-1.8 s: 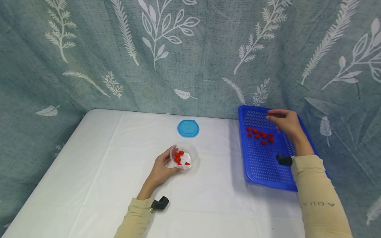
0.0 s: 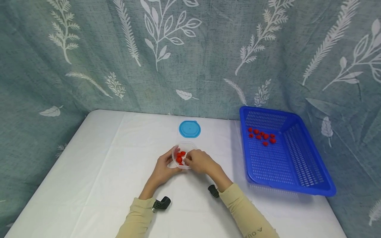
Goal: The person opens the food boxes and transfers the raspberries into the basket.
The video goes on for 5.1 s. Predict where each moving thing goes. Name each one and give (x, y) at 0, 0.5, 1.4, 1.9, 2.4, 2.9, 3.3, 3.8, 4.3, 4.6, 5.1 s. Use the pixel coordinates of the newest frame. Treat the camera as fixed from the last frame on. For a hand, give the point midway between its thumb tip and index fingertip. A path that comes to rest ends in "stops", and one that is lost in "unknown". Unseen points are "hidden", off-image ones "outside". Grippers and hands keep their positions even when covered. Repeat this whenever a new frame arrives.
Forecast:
red raspberry: hidden hidden hidden (184, 159) (187, 157) (189, 156) (197, 149) (234, 124) (255, 110) (256, 116) (253, 128)
right hand: (191, 161) (191, 161) (191, 163) (189, 158) (191, 155) (193, 155) (201, 148) (237, 123) (257, 111) (258, 115) (255, 128)

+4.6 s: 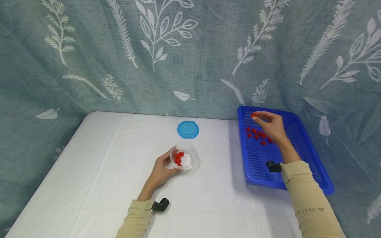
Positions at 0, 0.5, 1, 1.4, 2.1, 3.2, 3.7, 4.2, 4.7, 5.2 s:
red raspberry: (254, 116) (251, 128) (251, 141) stops
right hand: (256, 115) (253, 128) (253, 140) (253, 141) (248, 124) (186, 159) (187, 163) stops

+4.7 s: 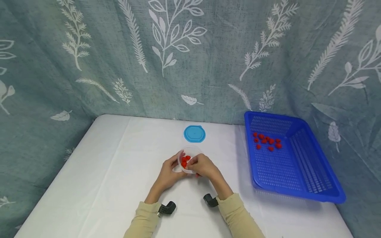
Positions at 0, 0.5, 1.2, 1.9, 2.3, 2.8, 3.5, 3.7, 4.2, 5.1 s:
red raspberry: (185, 164) (186, 163) (187, 162) (201, 150) (219, 135) (258, 119) (254, 142) (254, 145) (255, 149) (256, 151)
right hand: (192, 166) (192, 165) (193, 163) (203, 150) (221, 135) (257, 119) (256, 143) (255, 145) (255, 146) (255, 126)

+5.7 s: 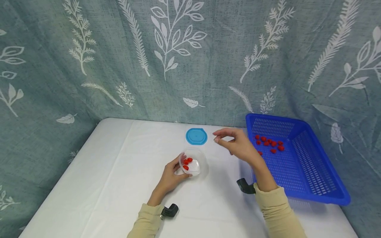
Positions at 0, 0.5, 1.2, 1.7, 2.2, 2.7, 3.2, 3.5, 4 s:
red raspberry: (186, 167) (186, 167) (186, 167) (187, 169) (188, 169) (189, 169) (190, 168) (192, 166) (194, 162)
right hand: (217, 138) (196, 162) (192, 165) (192, 165) (193, 165) (193, 165) (193, 167) (193, 167) (195, 162)

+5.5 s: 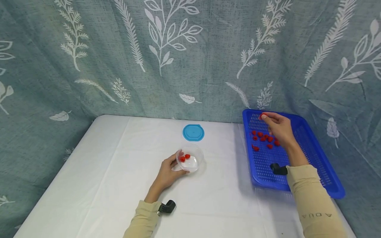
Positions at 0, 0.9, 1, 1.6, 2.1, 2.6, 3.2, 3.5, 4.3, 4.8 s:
red raspberry: (261, 116) (261, 138) (261, 138) (260, 144) stops
right hand: (263, 116) (262, 138) (262, 139) (261, 143) (260, 130) (226, 126) (195, 153) (193, 155) (194, 160) (194, 161)

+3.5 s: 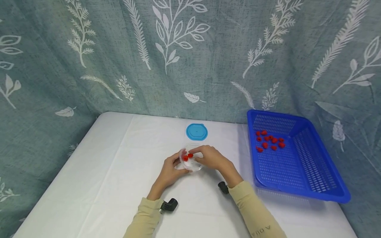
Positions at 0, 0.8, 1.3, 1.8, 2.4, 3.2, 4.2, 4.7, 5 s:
red raspberry: (190, 155) (192, 161) (193, 162) (192, 161) (194, 155) (203, 151) (259, 119) (264, 125) (264, 127)
right hand: (197, 155) (198, 160) (197, 160) (197, 161) (199, 156) (206, 153) (259, 120) (264, 126) (264, 129)

